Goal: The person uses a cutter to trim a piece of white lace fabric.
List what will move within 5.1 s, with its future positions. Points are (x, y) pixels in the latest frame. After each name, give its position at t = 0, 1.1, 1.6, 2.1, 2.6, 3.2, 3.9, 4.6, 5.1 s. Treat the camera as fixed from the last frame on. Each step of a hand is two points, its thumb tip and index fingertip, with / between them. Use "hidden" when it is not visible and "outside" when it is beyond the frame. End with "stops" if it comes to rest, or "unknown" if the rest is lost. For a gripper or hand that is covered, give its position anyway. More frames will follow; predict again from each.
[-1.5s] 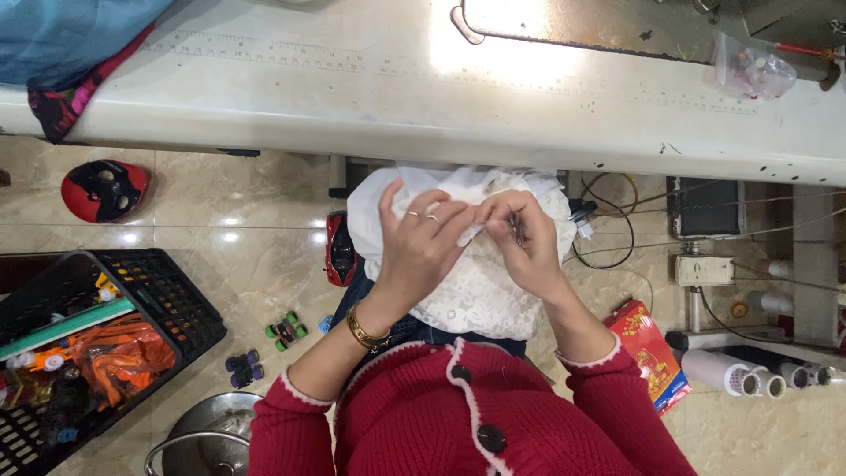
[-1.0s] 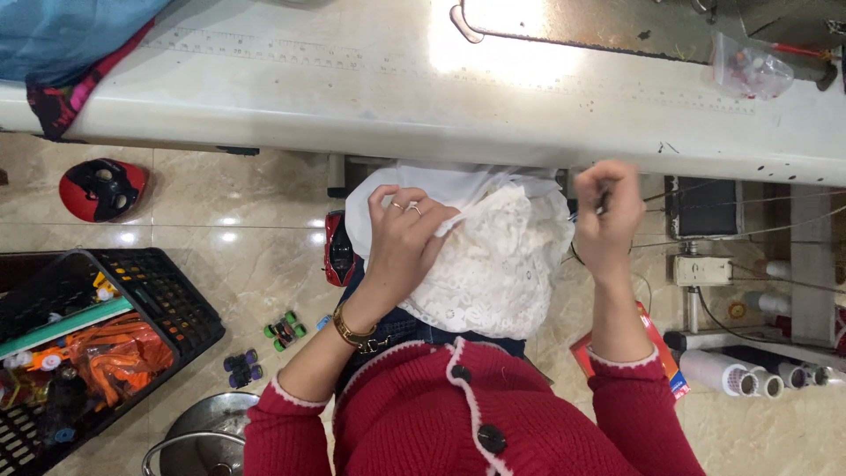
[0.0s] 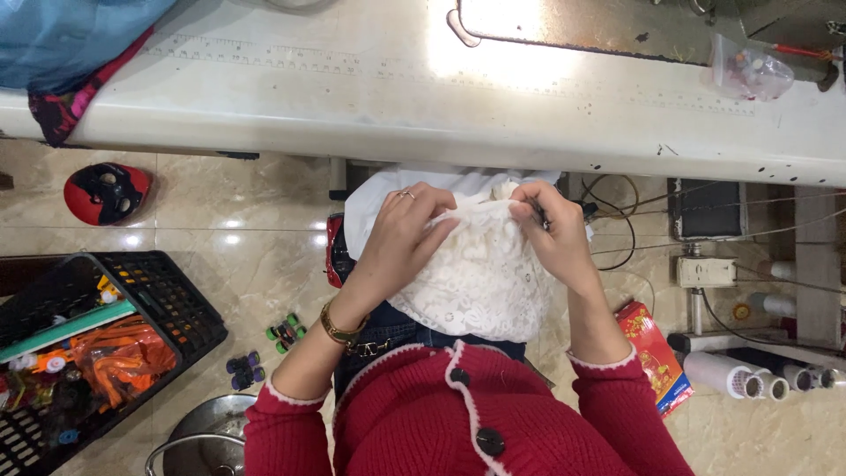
small metal thread snips: (539, 214) (536, 211) (537, 203) (532, 211) (527, 212) (520, 213) (517, 214) (502, 219) (489, 226)
left hand: (455, 224)/(454, 209) (465, 219)/(464, 207) (463, 221)/(457, 237) (483, 214)/(478, 182) (468, 210)/(459, 229) (471, 194)/(463, 209) (455, 198)/(466, 201) (461, 206)/(458, 203) (464, 216)/(455, 229)
right hand: (513, 201)/(512, 207) (506, 199)/(506, 202) (511, 183)/(511, 187) (502, 196)/(504, 193) (509, 219)/(518, 187) (499, 212)/(493, 193) (508, 211)/(501, 183) (506, 224)/(491, 191) (489, 233)/(481, 211)

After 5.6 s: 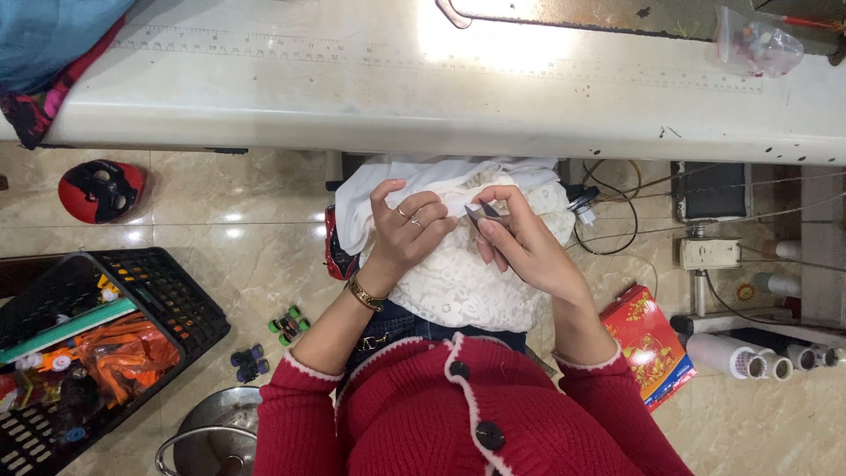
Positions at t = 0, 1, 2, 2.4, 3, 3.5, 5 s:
small metal thread snips: (486, 218) hidden (487, 213) (508, 204) (510, 199) (500, 214) (516, 202)
left hand: (463, 213)/(449, 224) (470, 194)/(455, 209) (464, 204)/(455, 216) (462, 196)/(451, 209) (441, 183)/(461, 197) (458, 209)/(461, 195) (462, 198)/(464, 195)
right hand: (486, 223)/(477, 204) (490, 187)/(497, 190) (472, 219)/(484, 221) (485, 204)/(498, 202) (481, 188)/(483, 189) (471, 203)/(460, 193) (490, 190)/(493, 195)

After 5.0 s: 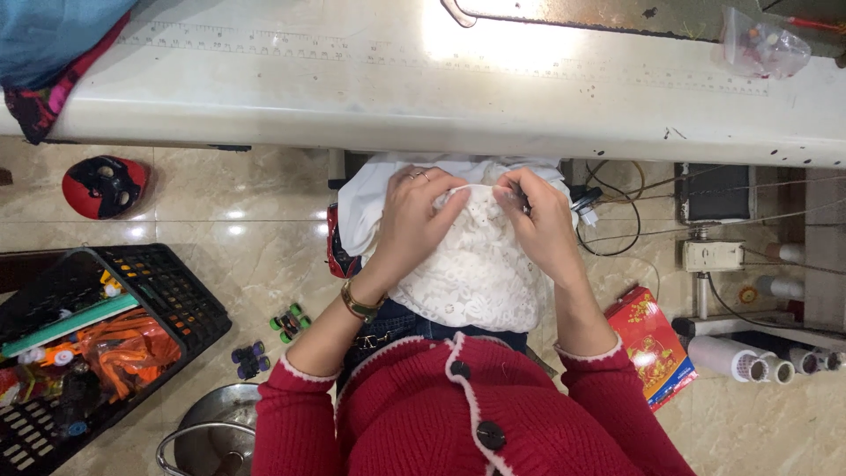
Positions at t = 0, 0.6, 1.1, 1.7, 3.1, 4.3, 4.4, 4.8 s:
small metal thread snips: (521, 200) (506, 205) (528, 201) (518, 210) (535, 209) (498, 209) stops
left hand: (467, 195)/(468, 192) (466, 187)/(477, 193) (459, 185)/(469, 192) (464, 189)/(471, 192) (491, 192)/(488, 191) (486, 189)/(473, 200) stops
right hand: (495, 187)/(497, 193) (478, 197)/(482, 193) (506, 183)/(508, 185) (487, 192)/(495, 195) (521, 217)/(535, 203) (489, 221)/(504, 214) stops

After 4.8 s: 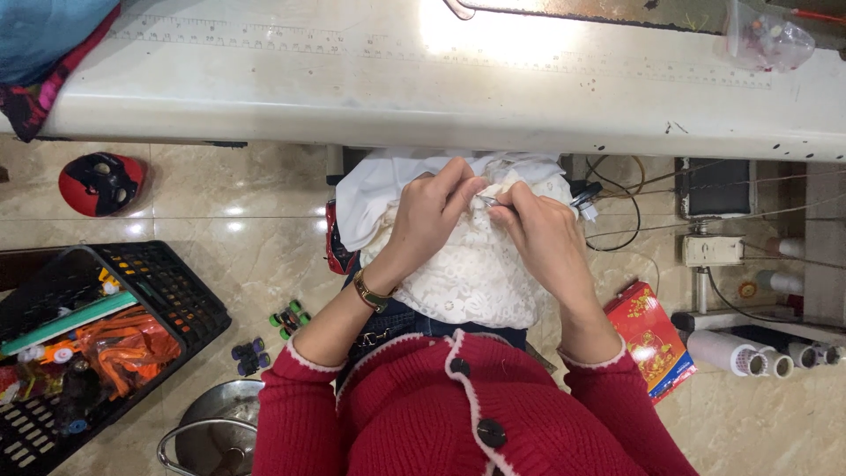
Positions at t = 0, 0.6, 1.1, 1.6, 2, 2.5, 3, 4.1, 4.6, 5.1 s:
white lace garment: (461, 245) (463, 244) (464, 244) (463, 244) (464, 246) (462, 246) (450, 232) (464, 242) stops
small metal thread snips: (496, 202) (527, 206) (530, 209) (527, 207) (530, 198) (527, 214) (542, 225) (530, 217) (548, 210) (521, 203)
left hand: (482, 181)/(471, 193) (486, 206)/(481, 188) (477, 188)/(470, 199) (482, 199)/(476, 209) (488, 200)/(482, 186) (470, 205)/(466, 221) (503, 250)/(503, 229) (484, 213)/(479, 215) (494, 202)/(492, 199) (488, 194)/(488, 198)
right hand: (488, 212)/(502, 207) (508, 201)/(509, 189) (494, 204)/(496, 182) (495, 189)/(493, 192) (500, 180)/(501, 185) (498, 194)/(499, 197) (528, 183)/(526, 195) (502, 192)/(508, 197) (525, 197)/(524, 210) (507, 208)/(519, 200)

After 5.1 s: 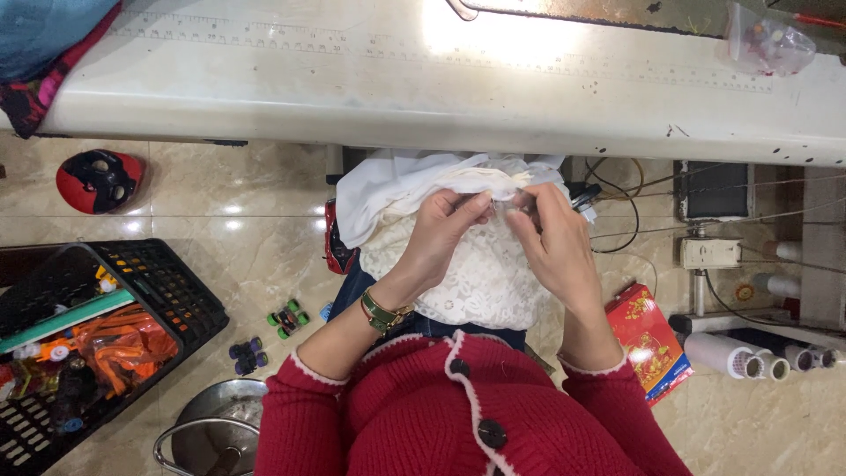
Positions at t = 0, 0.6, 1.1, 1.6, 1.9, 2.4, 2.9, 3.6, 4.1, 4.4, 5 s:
small metal thread snips: (522, 204) (513, 201) (537, 193) (542, 200) (546, 199) (525, 206) (539, 204) (528, 199) stops
left hand: (489, 194)/(489, 199) (500, 194)/(500, 195) (496, 195)/(494, 195) (495, 215)/(499, 195) (485, 190)/(488, 188) (489, 196)/(485, 187) (482, 183)/(482, 181) (481, 186)/(486, 182) (490, 197)/(490, 182) (486, 198)/(486, 183) (487, 200)/(485, 188)
right hand: (509, 209)/(520, 201) (501, 205)/(513, 213) (533, 192)/(530, 194) (514, 182)/(511, 188) (525, 170)/(516, 167) (494, 191)/(501, 188) (509, 189)/(510, 193) (495, 193)/(503, 180) (495, 186)/(499, 177) (492, 188)/(494, 179) (502, 181)/(503, 185)

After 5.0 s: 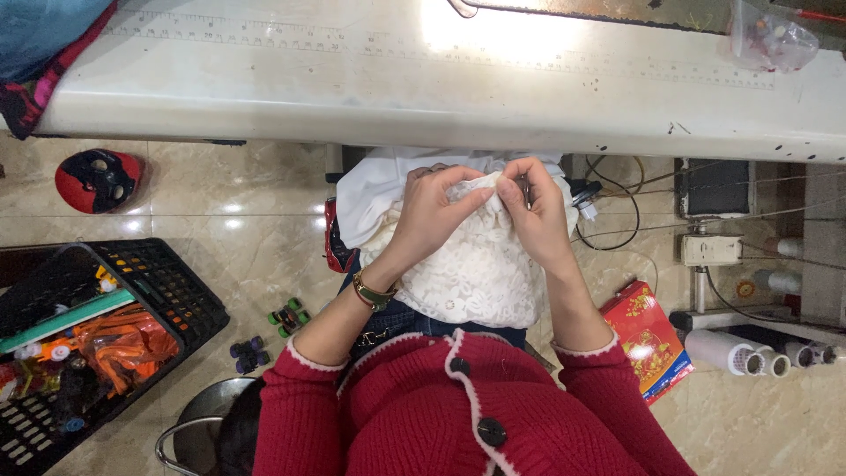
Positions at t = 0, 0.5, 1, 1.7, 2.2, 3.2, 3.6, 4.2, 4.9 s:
small metal thread snips: (526, 193) (530, 193) (539, 194) (540, 200) (531, 212) (544, 207) (539, 206) (568, 199) (611, 190)
left hand: (487, 197)/(485, 185) (486, 192)/(486, 180) (484, 189)/(486, 179) (476, 175)/(483, 174) (503, 203)/(493, 181) (464, 188)/(487, 184) (485, 212)/(480, 193) (473, 200)/(465, 194) (468, 191)/(468, 189)
right hand: (503, 178)/(504, 182) (498, 176)/(501, 177) (512, 175)/(513, 181) (512, 186)/(515, 186) (498, 197)/(484, 185) (519, 191)/(514, 178) (511, 189)/(512, 193) (547, 175)/(540, 188) (597, 161)/(586, 176)

